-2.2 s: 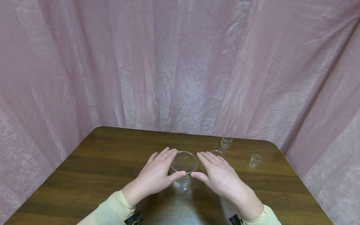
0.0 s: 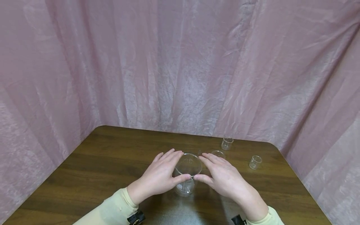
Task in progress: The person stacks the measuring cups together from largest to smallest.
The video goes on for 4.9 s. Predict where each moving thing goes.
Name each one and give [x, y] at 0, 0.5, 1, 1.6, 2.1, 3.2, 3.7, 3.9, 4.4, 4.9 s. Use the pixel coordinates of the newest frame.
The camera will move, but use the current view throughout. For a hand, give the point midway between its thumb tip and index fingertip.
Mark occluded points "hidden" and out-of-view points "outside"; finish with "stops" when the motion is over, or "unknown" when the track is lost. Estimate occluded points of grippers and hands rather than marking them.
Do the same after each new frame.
right hand: [195, 166] [199, 163] [204, 159] [208, 156] [210, 156] [212, 158] [213, 156] stops

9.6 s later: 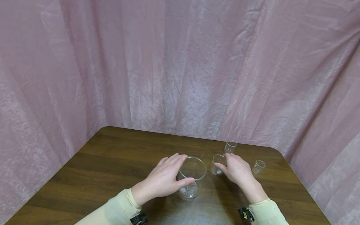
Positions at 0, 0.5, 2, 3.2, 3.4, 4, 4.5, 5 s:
medium glass beaker: [218, 164] [218, 165] [216, 162] [215, 159] [214, 158] [213, 156] stops
right hand: [218, 160] [218, 161] [215, 158] [214, 155] [213, 155] [212, 153] stops

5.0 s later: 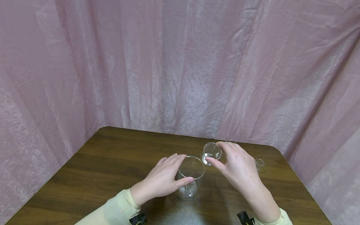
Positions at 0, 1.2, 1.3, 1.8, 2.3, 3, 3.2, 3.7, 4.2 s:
medium glass beaker: [211, 154] [206, 156] [206, 157] [204, 158] [200, 160] [198, 164] [197, 164] [196, 166] [195, 168]
right hand: [210, 151] [204, 154] [204, 155] [202, 155] [199, 157] [197, 159] [197, 160] [196, 162] [195, 163]

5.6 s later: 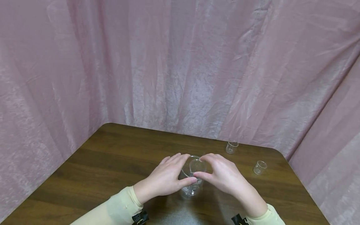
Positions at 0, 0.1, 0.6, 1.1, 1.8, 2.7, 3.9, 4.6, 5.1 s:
medium glass beaker: [197, 171] [196, 171] [195, 173] [193, 174] [191, 177] stops
right hand: [196, 166] [195, 166] [194, 168] [192, 169] [191, 172] [192, 175] [192, 174] [191, 175] [191, 171]

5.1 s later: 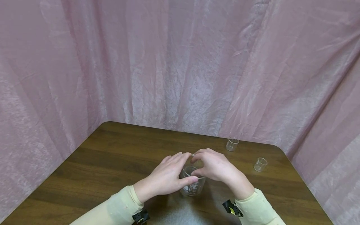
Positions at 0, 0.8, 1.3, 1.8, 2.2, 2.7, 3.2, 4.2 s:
right hand: [191, 169] [191, 165] [193, 163] [196, 161] [200, 156] [203, 149] [208, 146] [212, 145]

